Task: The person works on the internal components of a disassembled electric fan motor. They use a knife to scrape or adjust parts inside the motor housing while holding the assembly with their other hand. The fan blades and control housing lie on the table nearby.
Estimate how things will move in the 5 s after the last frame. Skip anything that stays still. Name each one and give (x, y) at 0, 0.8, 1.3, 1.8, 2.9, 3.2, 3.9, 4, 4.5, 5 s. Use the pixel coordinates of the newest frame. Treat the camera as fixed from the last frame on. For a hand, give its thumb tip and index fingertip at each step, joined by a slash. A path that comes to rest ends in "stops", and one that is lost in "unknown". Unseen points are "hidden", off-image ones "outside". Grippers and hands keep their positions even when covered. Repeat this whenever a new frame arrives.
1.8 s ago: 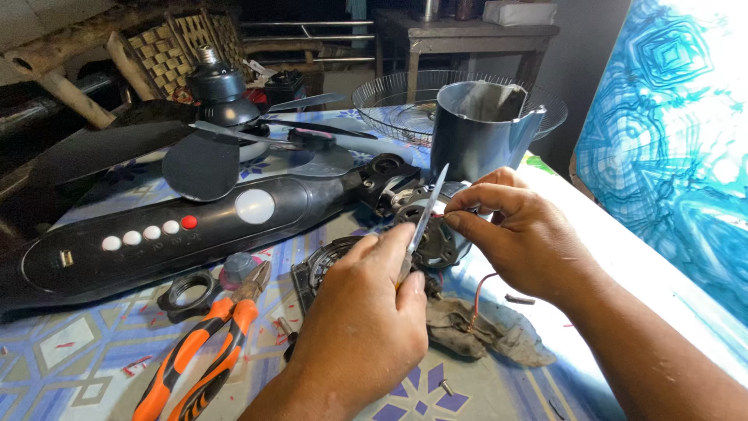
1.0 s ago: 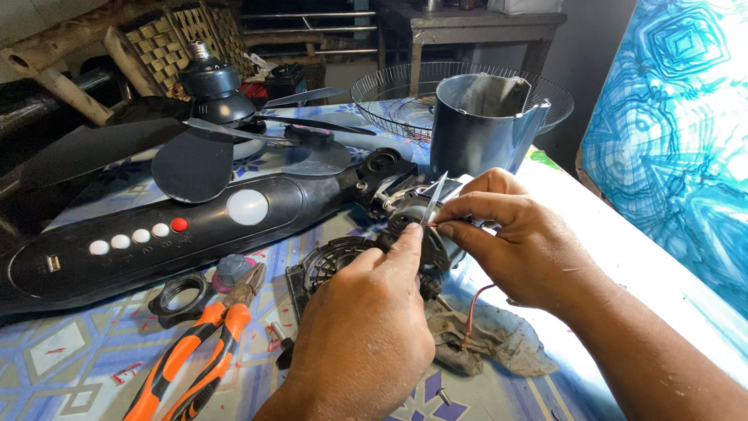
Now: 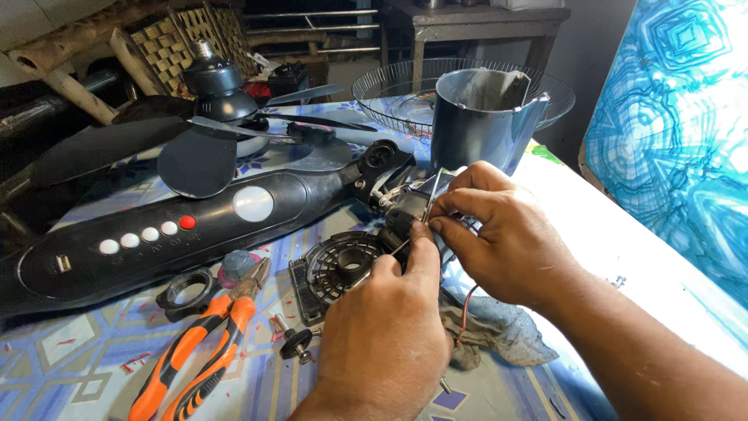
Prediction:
small knife: (425, 215) (426, 215) (426, 219) (427, 215) (399, 174) (396, 171) (379, 167) (384, 168) (410, 186) (415, 194)
thin red wire: (470, 295) (460, 294) (465, 296) (464, 294) (468, 294) (467, 296) (471, 300) (473, 297) (461, 276) (462, 280)
left hand: (421, 304)/(414, 223) (421, 312)/(411, 233) (426, 314)/(414, 234) (426, 308)/(412, 233) (412, 221)/(402, 209) (405, 219)/(400, 207) (405, 223)/(398, 211) (405, 220)/(398, 215) (397, 242)/(395, 208) (402, 251)/(404, 216)
right hand: (436, 224)/(436, 213) (440, 216)/(442, 212) (442, 221)/(439, 212) (439, 217)/(440, 213) (431, 225)/(429, 224) (430, 229)/(427, 229) (431, 234)/(428, 226) (434, 230)/(433, 226) (433, 204)/(437, 195) (429, 210)/(429, 200)

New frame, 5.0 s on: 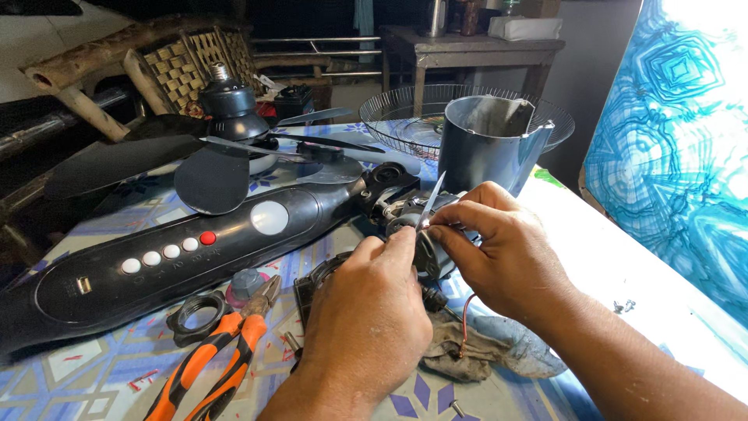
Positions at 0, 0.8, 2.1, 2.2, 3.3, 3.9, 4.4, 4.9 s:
thin red wire: (469, 302) (469, 306) (461, 308) (464, 308) (460, 315) (449, 310) (460, 305) (459, 309)
left hand: (410, 273)/(412, 239) (409, 283)/(411, 251) (400, 278)/(400, 251) (401, 279)/(402, 260) (416, 284)/(414, 227) (415, 287)/(411, 244) (404, 260)/(408, 234) (404, 267)/(408, 246)

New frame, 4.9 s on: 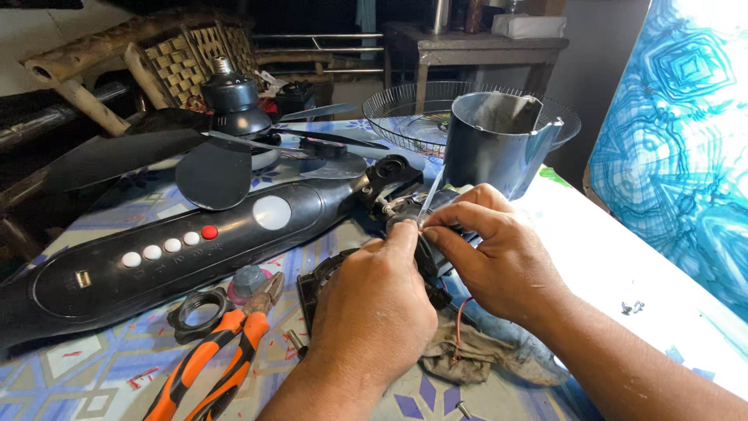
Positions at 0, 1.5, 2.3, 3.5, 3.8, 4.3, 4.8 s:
small knife: (424, 210) (422, 207) (429, 207) (362, 200) (393, 206) (418, 230) (403, 191)
metal fan motor: (425, 234) (426, 233) (426, 227) (430, 227) (429, 226) (440, 245) (437, 246)
thin red wire: (463, 304) (462, 307) (451, 311) (483, 272) (482, 273) (484, 276) (469, 300)
left hand: (408, 261)/(412, 241) (413, 251)/(413, 228) (430, 285)/(416, 247) (363, 235)/(342, 241) (386, 256)/(375, 254) (395, 279)/(396, 270) (396, 233)/(387, 238)
right hand: (432, 234)/(433, 226) (428, 235)/(429, 229) (432, 228)/(432, 223) (477, 194)/(471, 198) (474, 196)/(473, 202) (484, 196)/(485, 205) (445, 225)/(439, 213)

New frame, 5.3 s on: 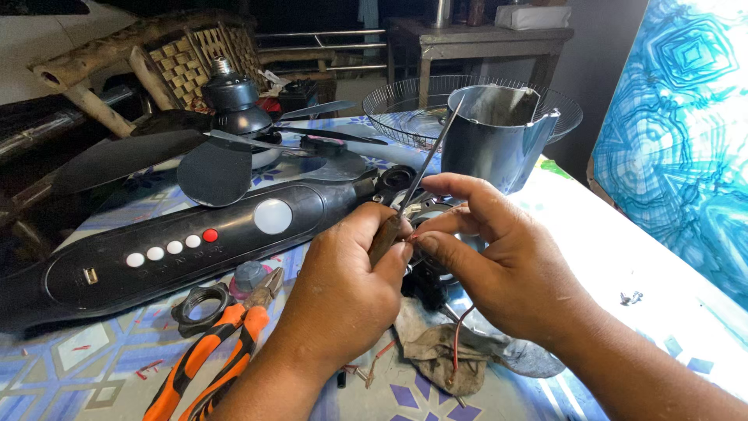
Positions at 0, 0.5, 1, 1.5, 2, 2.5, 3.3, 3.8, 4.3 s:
small knife: (415, 182) (408, 174) (399, 153) (446, 189) (459, 194) (464, 205) (467, 213) (349, 147) (466, 209)
metal fan motor: (439, 243) (433, 239) (429, 241) (443, 252) (444, 250) (443, 258) (445, 256) (440, 239) (447, 246)
thin red wire: (463, 316) (458, 305) (450, 298) (454, 293) (451, 292) (448, 299) (452, 301) (466, 306) (450, 289)
dirty gray rag: (465, 350) (465, 350) (465, 350) (465, 350) (465, 350) (465, 350) (465, 350) (465, 349) (471, 369)
left hand: (406, 249)/(401, 241) (399, 228)/(391, 231) (397, 216)/(390, 218) (426, 237)/(423, 216) (422, 241)/(419, 215) (425, 249)/(417, 203) (428, 252)/(424, 203) (338, 193)/(337, 166) (428, 249)/(420, 198)
right hand: (429, 242)/(428, 188) (427, 245)/(416, 223) (434, 232)/(429, 218) (450, 211)/(440, 207) (440, 222)/(431, 214) (445, 225)/(435, 212) (445, 232)/(426, 222) (451, 227)/(439, 225) (449, 230)/(438, 213)

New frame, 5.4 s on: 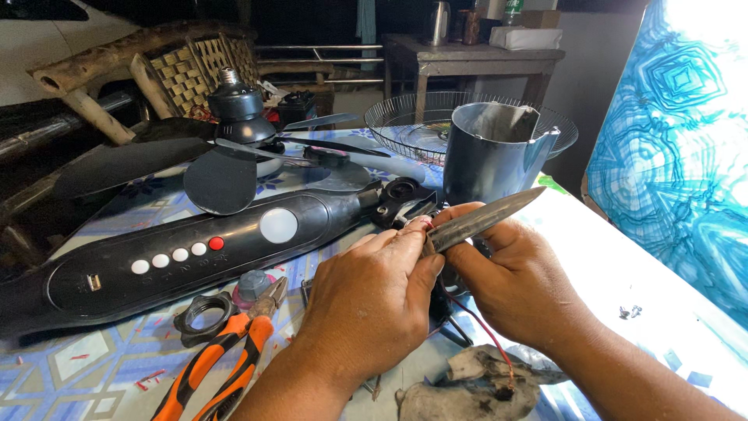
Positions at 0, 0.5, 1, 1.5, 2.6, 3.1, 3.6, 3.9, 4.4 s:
small knife: (472, 225) (466, 227) (436, 224) (434, 227) (397, 165) (396, 204) (459, 220) (463, 220) (445, 219)
metal fan motor: (449, 264) (446, 263) (440, 259) (444, 258) (438, 252) (437, 256) (449, 261) (448, 261) (442, 259)
thin red wire: (467, 311) (476, 309) (474, 305) (478, 306) (482, 313) (479, 325) (476, 306) (479, 308) (483, 303)
left hand: (438, 261)/(425, 224) (430, 259)/(418, 251) (408, 258)/(394, 259) (410, 259)/(399, 256) (402, 238)/(404, 240) (411, 240)/(414, 249) (433, 256)/(424, 258) (434, 253)/(416, 264) (418, 249)/(401, 260)
right hand: (448, 245)/(435, 232) (452, 238)/(436, 235) (445, 234)/(428, 230) (449, 236)/(435, 229) (443, 246)/(436, 236) (435, 253)/(428, 239) (447, 242)/(443, 228) (452, 240)/(441, 233) (453, 233)/(441, 227)

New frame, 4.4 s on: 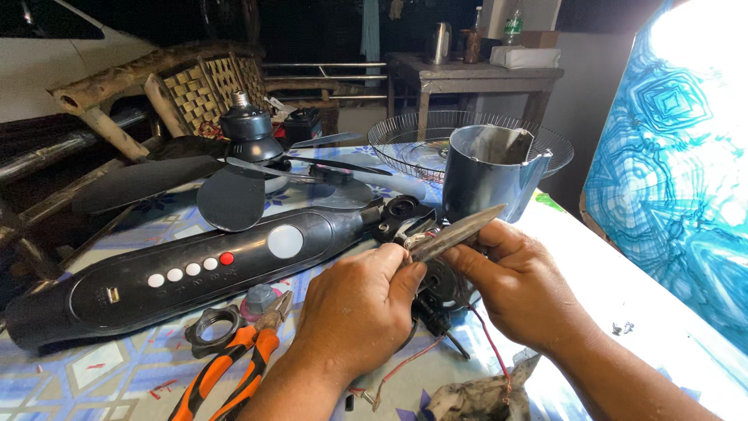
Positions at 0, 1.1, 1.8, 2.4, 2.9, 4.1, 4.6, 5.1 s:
small knife: (444, 240) (394, 203) (372, 224) (403, 198) (405, 217) (460, 239) (464, 240) (453, 240)
thin red wire: (480, 320) (468, 341) (435, 241) (416, 249) (421, 253) (423, 236) stops
dirty gray rag: (482, 396) (480, 402) (468, 394) (479, 358) (493, 378) (486, 382) stops
left hand: (418, 268)/(402, 278) (399, 260)/(406, 277) (397, 235)/(397, 245) (411, 256)/(410, 274) (415, 252)/(408, 253) (437, 277)/(424, 265) (441, 278)/(423, 279) (428, 277)/(415, 282)
right hand: (452, 253)/(441, 246) (433, 274)/(430, 254) (450, 258)/(436, 234) (428, 269)/(426, 244) (432, 264)/(426, 251) (449, 254)/(435, 246) (448, 259)/(436, 256) (449, 255)/(438, 252)

